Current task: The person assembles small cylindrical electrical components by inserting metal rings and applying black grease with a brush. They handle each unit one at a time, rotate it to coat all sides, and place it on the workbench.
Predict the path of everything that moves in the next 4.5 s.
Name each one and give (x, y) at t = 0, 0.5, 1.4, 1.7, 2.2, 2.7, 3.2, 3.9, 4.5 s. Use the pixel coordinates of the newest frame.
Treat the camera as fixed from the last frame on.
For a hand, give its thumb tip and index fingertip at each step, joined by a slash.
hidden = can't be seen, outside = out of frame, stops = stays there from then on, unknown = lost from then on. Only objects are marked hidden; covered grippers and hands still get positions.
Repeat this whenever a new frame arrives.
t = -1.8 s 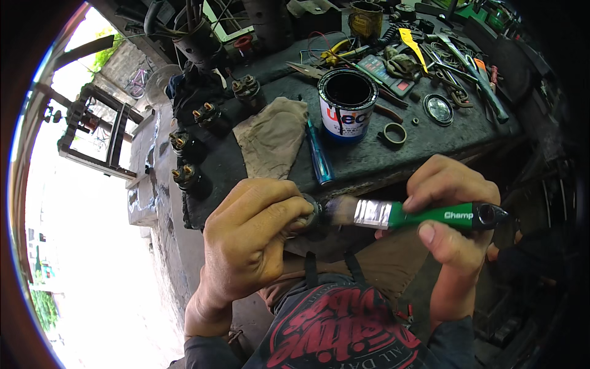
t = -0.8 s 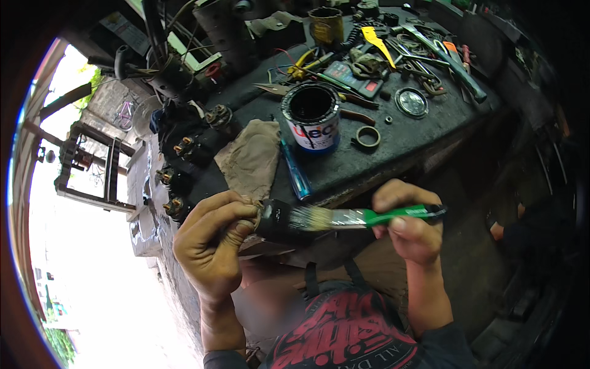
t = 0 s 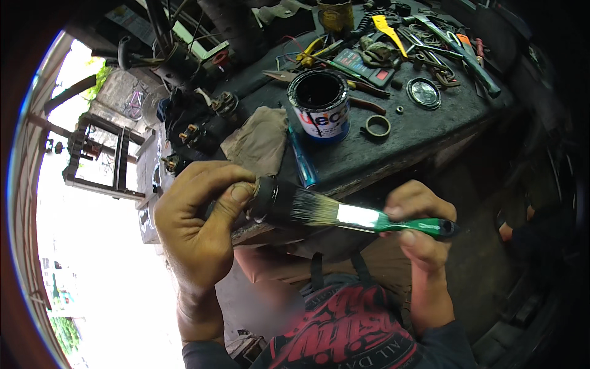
green-handled paintbrush: (378, 221) (403, 235) (370, 236) (409, 234) (401, 205) (394, 203) (354, 184) (355, 197) (361, 60)
black cylindrical solenoid: (277, 202) (283, 198) (282, 189) (284, 187) (283, 187) (275, 186) (262, 193) (261, 191) (256, 195)
left hand: (244, 186)/(247, 180) (238, 178)/(247, 173) (247, 171)/(252, 166) (243, 168)/(250, 165) (243, 170)/(247, 165) (239, 172)/(244, 170) (241, 179)/(242, 176) (238, 176)/(233, 175) (236, 178)/(234, 178)
right hand: (404, 240)/(391, 211) (433, 260)/(421, 231) (390, 261)/(387, 234) (428, 247)/(423, 224) (424, 190)/(418, 193) (419, 195)/(420, 195) (367, 164)/(376, 167) (383, 186)/(389, 188) (359, 32)/(372, 41)

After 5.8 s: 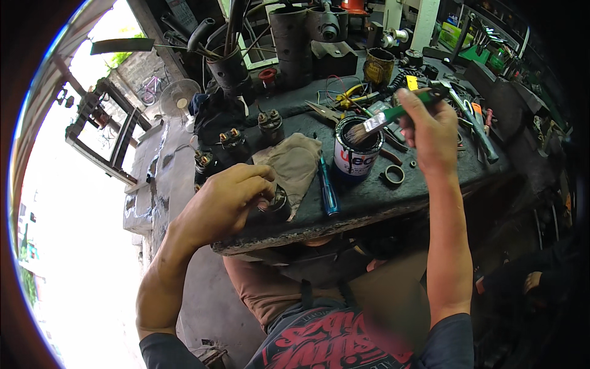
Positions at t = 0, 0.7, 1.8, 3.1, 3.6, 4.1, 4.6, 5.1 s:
green-handled paintbrush: (392, 114) (395, 210) (349, 252) (328, 281) (371, 255) (372, 251) (351, 285) (386, 240)
black cylindrical solenoid: (275, 204) (281, 202) (283, 208) (291, 212) (291, 219) (295, 224) (298, 233) (295, 236)
left hand: (255, 202)/(267, 194) (252, 195)/(260, 184) (264, 205)/(270, 193) (268, 193)/(275, 187) (264, 195)/(268, 192) (265, 206)/(271, 201) (271, 220)/(275, 215) (262, 233)/(272, 227)
right hand: (401, 91)/(403, 101) (414, 225)/(413, 208) (356, 274)/(363, 250) (325, 300)/(332, 285) (362, 267)/(378, 252) (357, 270)/(378, 253) (342, 301)/(359, 277) (397, 257)/(394, 232)

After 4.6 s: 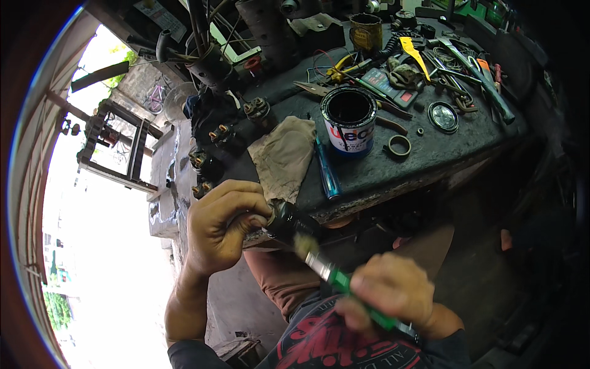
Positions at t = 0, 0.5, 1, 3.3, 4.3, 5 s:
green-handled paintbrush: (343, 281) (389, 225) (384, 217) (407, 253) (381, 263) (381, 258)
black cylindrical solenoid: (291, 224) (290, 228) (290, 235) (300, 224) (297, 212) (297, 195)
left hand: (263, 214)/(264, 208) (257, 227)/(262, 221) (261, 232)/(250, 227) (266, 211)/(263, 202) (277, 182)/(282, 186) (272, 163)/(274, 170)
right hand: (336, 298)/(349, 273) (402, 243)/(398, 215) (408, 222)/(392, 205) (425, 274)/(417, 240) (383, 292)/(392, 266) (381, 281)/(388, 261)

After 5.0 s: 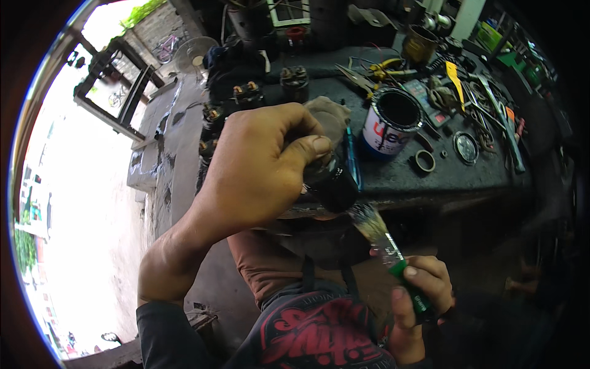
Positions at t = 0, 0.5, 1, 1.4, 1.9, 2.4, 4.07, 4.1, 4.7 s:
green-handled paintbrush: (396, 266) (399, 274) (402, 254) (402, 258) (408, 235) (438, 237) (422, 254) (421, 251) (410, 262)
black cylindrical solenoid: (330, 182) (338, 177) (328, 180) (317, 190) (318, 190) (309, 184) (274, 180) (275, 178) (274, 186)
left hand: (313, 139)/(311, 147) (321, 139)/(321, 144) (310, 150)/(313, 153) (289, 168)/(300, 164) (291, 169)/(297, 163) (279, 161)/(289, 157) (248, 153)/(248, 152) (247, 152)/(247, 151) (247, 140)/(249, 143)
right hand: (391, 289)/(403, 271) (378, 298)/(396, 283) (384, 277)/(397, 255) (384, 284)/(396, 257) (390, 260)/(394, 233) (415, 252)/(408, 234) (401, 268)/(396, 249) (399, 270)/(396, 250) (388, 283)/(394, 261)

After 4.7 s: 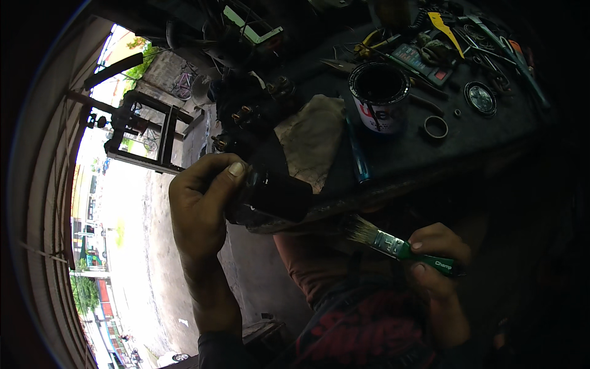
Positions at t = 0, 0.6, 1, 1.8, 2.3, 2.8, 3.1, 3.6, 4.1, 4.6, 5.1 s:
green-handled paintbrush: (406, 251) (373, 232) (392, 227) (423, 240) (451, 159) (396, 77) stops
black cylindrical solenoid: (275, 196) (292, 209) (298, 212) (291, 227) (247, 179) (210, 157) (156, 153) (185, 136) (177, 141) (208, 125) (231, 121)
dark crumpled cloth: (232, 93) (232, 93) (232, 93) (232, 93) (232, 93) (232, 93) (232, 93) (232, 93) (230, 101) (218, 87) (220, 88)
left hand: (238, 164)/(245, 164) (260, 195)/(266, 190) (267, 205)/(270, 197) (257, 225)/(254, 217) (230, 174)/(231, 167) (182, 151)/(183, 149) (136, 150)/(138, 146) (177, 131)/(174, 129) (176, 138)/(174, 135) (210, 116)/(208, 110) (237, 116)/(234, 110)
right hand: (409, 273)/(411, 248) (394, 254)/(390, 228) (409, 246)/(401, 216) (448, 241)/(436, 227) (500, 162)/(475, 145) (446, 74)/(434, 85) (470, 130)/(453, 130) (225, 110)/(228, 102) (238, 94)/(240, 95) (239, 72)/(236, 76) (247, 85)/(244, 80)

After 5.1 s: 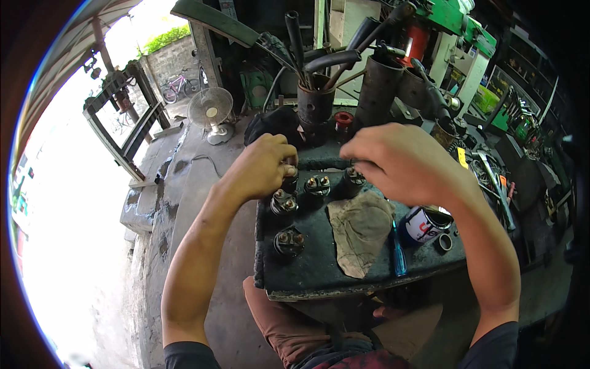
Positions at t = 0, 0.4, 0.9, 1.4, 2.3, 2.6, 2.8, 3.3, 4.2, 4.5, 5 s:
black cylindrical solenoid: (316, 190) (316, 190) (314, 192) (354, 250) (355, 258) (355, 258) (355, 258) (355, 258) (362, 280) (369, 295) (373, 298)
small roll of black tape: (443, 243) (443, 243) (443, 243) (443, 243) (410, 300) (389, 313) (387, 315) (383, 319) (419, 295) (403, 296) (399, 296)
left hand: (291, 173)/(290, 164) (297, 165)/(294, 149) (311, 176)/(309, 169) (337, 230)/(347, 222) (385, 320)/(378, 285) (374, 318)/(373, 306) (370, 315)/(369, 307) (365, 313)/(362, 308) (384, 294)/(364, 256) (383, 309)/(368, 270) (382, 302)/(370, 271)
right hand: (366, 169)/(356, 158) (436, 299)/(436, 284) (439, 310)/(437, 303) (457, 276)/(460, 265) (411, 316)/(414, 306) (387, 330)/(390, 319) (380, 330)/(388, 320) (378, 317)/(381, 305) (409, 312)/(418, 293) (399, 313)/(403, 302) (393, 311)/(394, 305)

